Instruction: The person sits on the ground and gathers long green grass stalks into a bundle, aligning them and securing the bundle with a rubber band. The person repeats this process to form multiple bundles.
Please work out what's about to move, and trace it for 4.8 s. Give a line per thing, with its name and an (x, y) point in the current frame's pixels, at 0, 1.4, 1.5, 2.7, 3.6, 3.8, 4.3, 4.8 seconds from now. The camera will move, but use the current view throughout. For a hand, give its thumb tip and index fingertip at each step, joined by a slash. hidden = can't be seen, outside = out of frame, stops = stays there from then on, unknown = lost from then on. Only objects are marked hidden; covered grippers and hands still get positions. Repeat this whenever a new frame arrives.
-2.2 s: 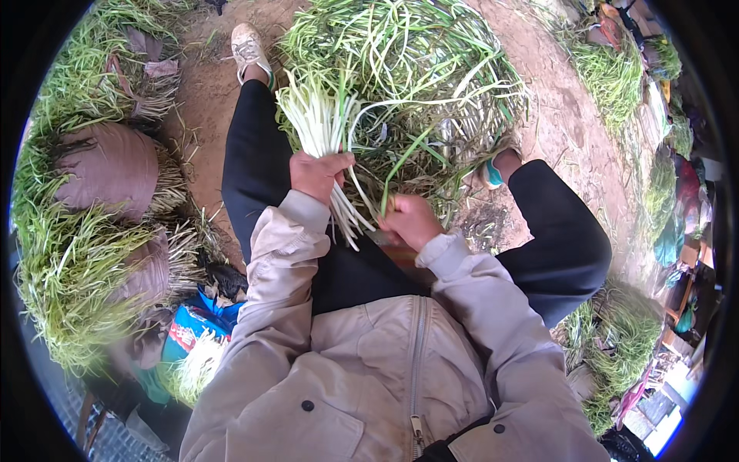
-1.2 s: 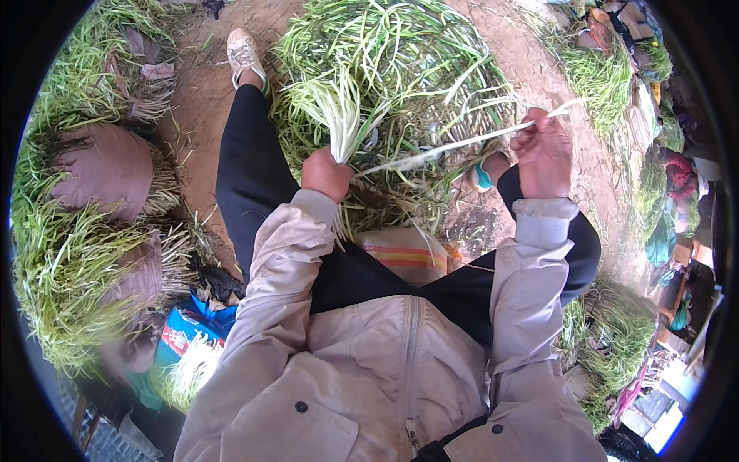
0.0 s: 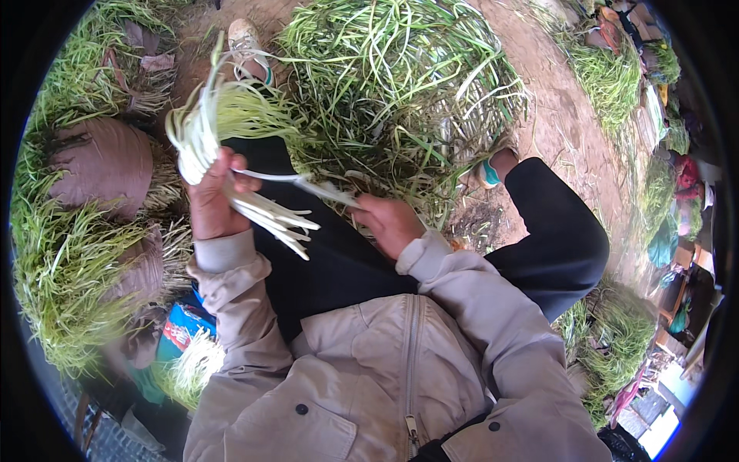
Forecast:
bundle of pale trimmed stalks: (210, 167) (305, 148) (313, 151) (338, 147) (284, 146) (278, 146) (320, 157) (312, 159)
long green stalk: hidden (383, 125) (375, 133) (383, 138) (314, 143) (317, 152) (346, 156) (340, 177)
left hand: (218, 155)/(225, 149) (338, 150)/(337, 146) (350, 152)/(347, 148) (367, 165)/(363, 158) (312, 140)/(304, 130) (305, 135)/(298, 124) (351, 159)/(350, 156) (334, 152)/(335, 156)
right hand: (358, 217)/(361, 213) (405, 153)/(403, 149) (397, 162)/(395, 157) (382, 152)/(382, 161) (368, 177)/(368, 162) (348, 194)/(351, 202) (355, 177)/(356, 176) (393, 214)/(391, 221)

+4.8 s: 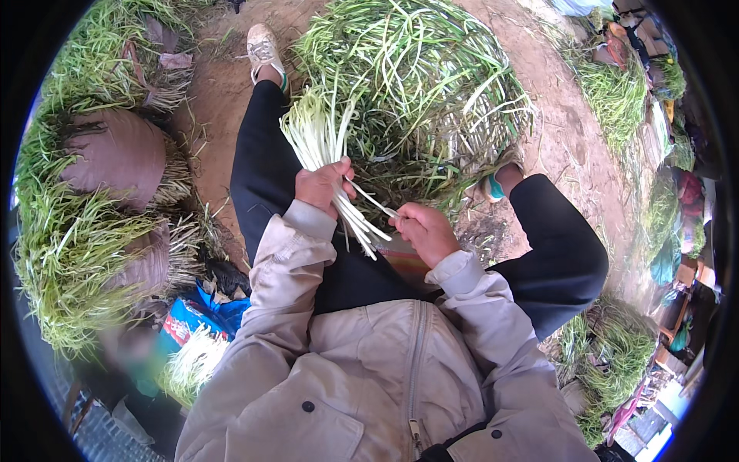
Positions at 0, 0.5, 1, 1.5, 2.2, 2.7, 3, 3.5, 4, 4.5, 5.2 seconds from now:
bundle of pale trimmed stalks: (323, 164) (308, 162) (338, 163) (315, 161) (319, 161) (308, 159) (301, 153) (299, 154) (303, 154) (314, 151) (330, 155)
long green stalk: (350, 182) (333, 174) (358, 181) (339, 177) (347, 180) (339, 175) hidden hidden hidden hidden hidden
long green stalk: hidden hidden hidden hidden hidden hidden hidden hidden (474, 98) (475, 98) (385, 145)
left hand: (345, 158)/(346, 163) (325, 149)/(328, 151) (361, 165)/(361, 166) (337, 153)/(336, 153) (340, 155)/(341, 158) (327, 148)/(330, 152) (301, 133)/(316, 124) (299, 138)/(313, 130) (307, 142)/(322, 134) (320, 145)/(337, 139) (359, 157)/(355, 155)
right hand: (399, 221)/(397, 228) (516, 197)/(512, 190) (369, 199)/(371, 201) (545, 173)/(539, 176) (413, 209)/(410, 218) (544, 181)/(538, 183) (395, 211)/(403, 196) (417, 183)/(425, 185) (407, 218)/(407, 206) (479, 78)/(485, 94) (379, 208)/(389, 204)

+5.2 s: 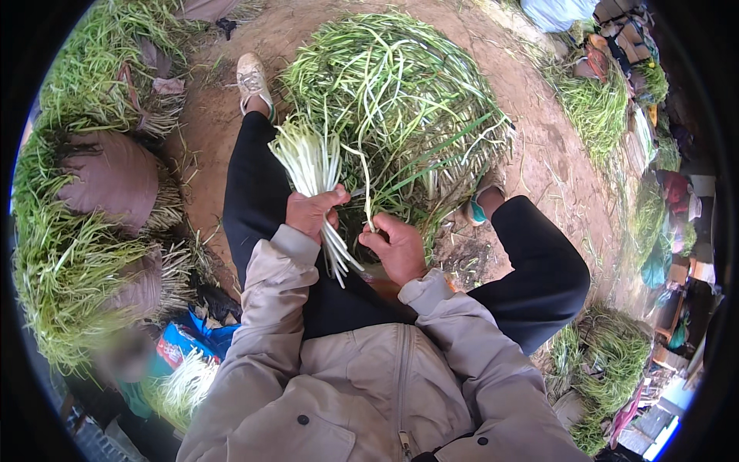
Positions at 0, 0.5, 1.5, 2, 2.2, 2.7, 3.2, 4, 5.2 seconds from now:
bundle of pale trimmed stalks: (315, 188) (326, 188) (316, 189) (298, 184) (305, 186) (329, 195) (311, 187) (324, 198) (321, 187)
long green stalk: (366, 179) (352, 190) (347, 201) (357, 185) (354, 193) (354, 198) (358, 207) (358, 201) hidden
left hand: (342, 190)/(339, 187) (352, 198)/(348, 193) (339, 192)/(339, 187) (319, 178)/(319, 174) (327, 183)/(326, 178) (353, 200)/(351, 196) (334, 184)/(331, 182) (348, 199)/(347, 199) (333, 184)/(340, 190)
right hand: (362, 239)/(372, 234) (352, 247)/(360, 240) (369, 207)/(367, 207) (544, 241)/(536, 247) (472, 250)/(474, 250) (357, 217)/(367, 214) (511, 225)/(503, 227) (369, 238)/(369, 242) (478, 109)/(486, 108)

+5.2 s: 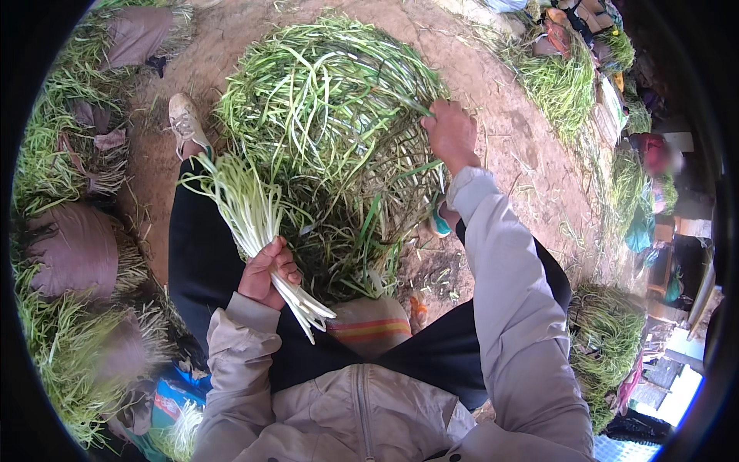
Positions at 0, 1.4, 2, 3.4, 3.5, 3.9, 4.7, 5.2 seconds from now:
bundle of pale trimmed stalks: (261, 245) (294, 259) (279, 253) (290, 243) (292, 236) (302, 228) (308, 244) (301, 241)
long green stalk: (410, 104) (341, 273) (325, 207) (320, 225) (336, 241) (397, 228) (345, 202) (324, 202)
left hand: (272, 240)/(282, 244) (321, 278)/(321, 262) (310, 258)/(305, 246) (318, 253)/(315, 245) (317, 252)/(314, 244) (324, 253)/(321, 248) (331, 259)/(330, 251) (326, 254)/(325, 244)
right hand: (428, 117)/(437, 113) (363, 274)/(351, 274) (317, 256)/(320, 259) (322, 241)/(326, 247) (338, 236)/(339, 242) (408, 211)/(414, 222) (337, 220)/(341, 224) (325, 237)/(331, 240)

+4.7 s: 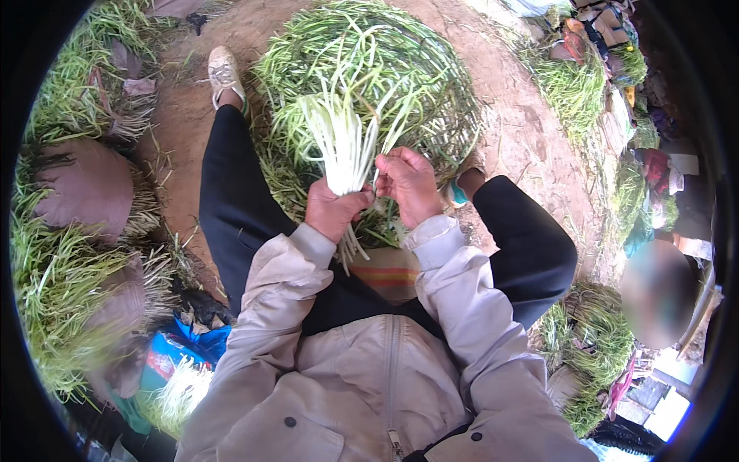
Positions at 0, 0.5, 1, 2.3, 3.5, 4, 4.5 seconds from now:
bundle of pale trimmed stalks: (348, 179) (341, 175) (325, 177) (313, 180) (304, 186) (239, 176) (284, 176)
long green stalk: (389, 141) (367, 142) (351, 165) (339, 183) (333, 179) hidden hidden
left hand: (368, 195)/(368, 187) (364, 191)/(363, 180) (353, 186)/(347, 178) (341, 182)/(334, 178) (330, 185)/(323, 176) (248, 157)/(250, 151) (286, 160)/(301, 147)
right hand: (380, 156)/(382, 162) (365, 174)/(368, 178) (370, 206)/(371, 203) (364, 215)/(369, 222) (347, 215)/(349, 220) (430, 163)/(428, 161) (419, 145)/(430, 139)

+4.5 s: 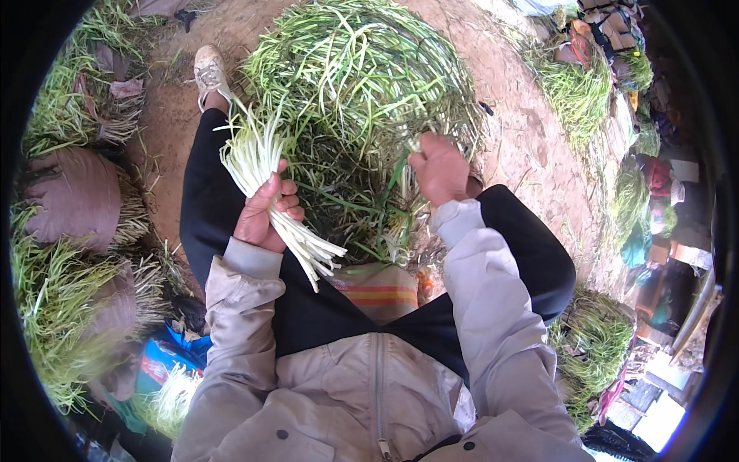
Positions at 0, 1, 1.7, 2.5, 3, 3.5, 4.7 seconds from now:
bundle of pale trimmed stalks: (266, 194) (271, 202) (274, 202) (290, 203) (316, 204) (315, 203) (277, 197)
long green stalk: (410, 139) (359, 187) (369, 182) (366, 200) (352, 202) (343, 208) (309, 210)
left hand: (268, 178)/(284, 162) (277, 182)/(285, 158) (286, 185)/(291, 161) (314, 200)/(313, 184) (342, 215)/(337, 211) (341, 216)/(336, 202) (301, 193)/(298, 182)
right hand: (413, 156)/(425, 150) (375, 228)/(378, 219) (388, 227)/(387, 207) (377, 229)/(372, 231) (348, 251)/(347, 242) (374, 227)/(376, 223) (448, 257)/(452, 253)

